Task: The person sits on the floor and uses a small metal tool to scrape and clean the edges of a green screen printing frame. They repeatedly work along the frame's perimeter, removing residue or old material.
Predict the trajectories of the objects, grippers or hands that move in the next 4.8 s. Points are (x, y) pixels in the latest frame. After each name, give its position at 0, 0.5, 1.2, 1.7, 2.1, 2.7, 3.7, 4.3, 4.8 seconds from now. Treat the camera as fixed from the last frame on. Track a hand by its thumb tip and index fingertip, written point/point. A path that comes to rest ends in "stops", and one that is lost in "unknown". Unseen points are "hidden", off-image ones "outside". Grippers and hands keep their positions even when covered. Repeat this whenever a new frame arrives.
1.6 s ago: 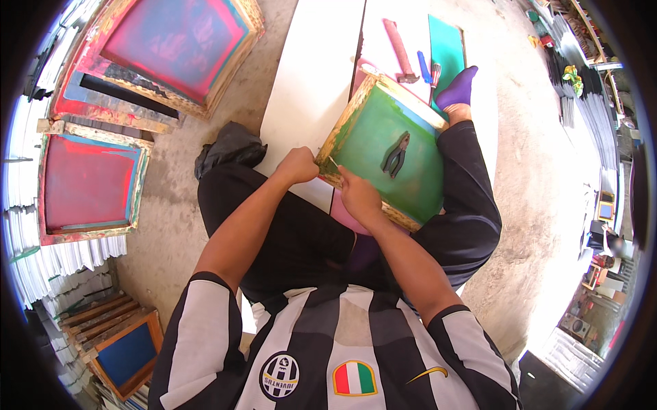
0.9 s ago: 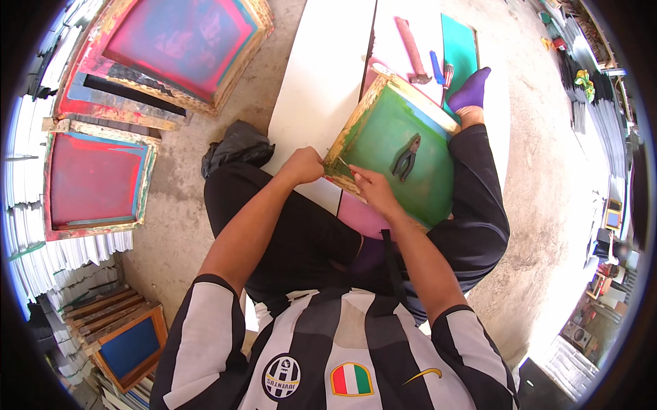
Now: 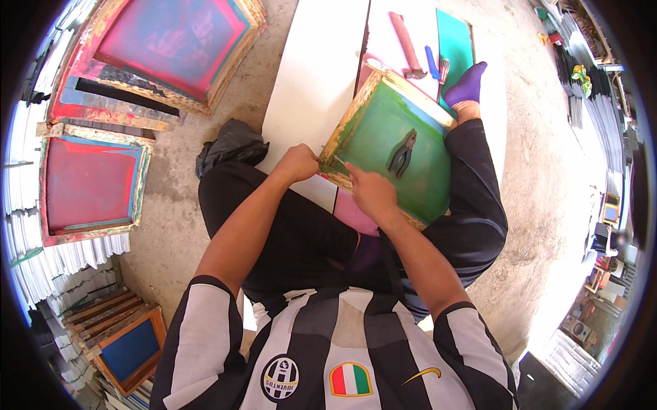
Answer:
right hand: (354, 179)/(351, 167) (353, 180)/(350, 166) (352, 173)/(346, 164) (355, 168)/(345, 164) (359, 165)/(355, 153) (356, 165)/(351, 154) (354, 179)/(351, 167) stops

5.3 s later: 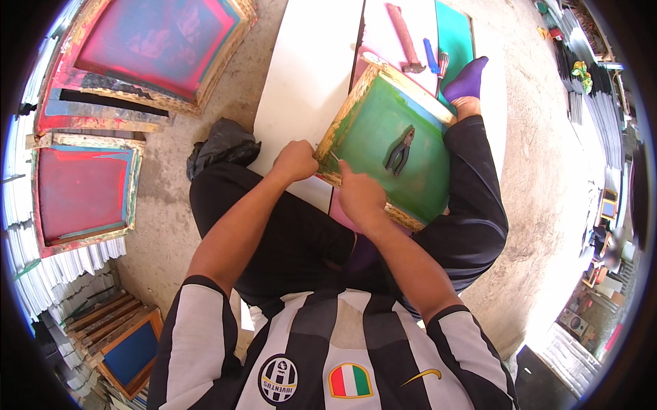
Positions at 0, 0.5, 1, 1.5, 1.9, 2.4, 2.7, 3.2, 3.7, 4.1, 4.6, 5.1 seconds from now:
small red-handled screwdriver: (343, 164) (344, 163) (334, 158) (348, 159) (348, 158) (345, 150) stops
right hand: (346, 179)/(344, 166) (350, 176)/(343, 157) (339, 166)/(334, 157) (354, 170)/(350, 157) (354, 170)/(350, 156) (350, 162)/(347, 149) (349, 162)/(345, 150) (350, 169)/(343, 154) (350, 162)/(342, 148) (352, 160)/(344, 149) stops

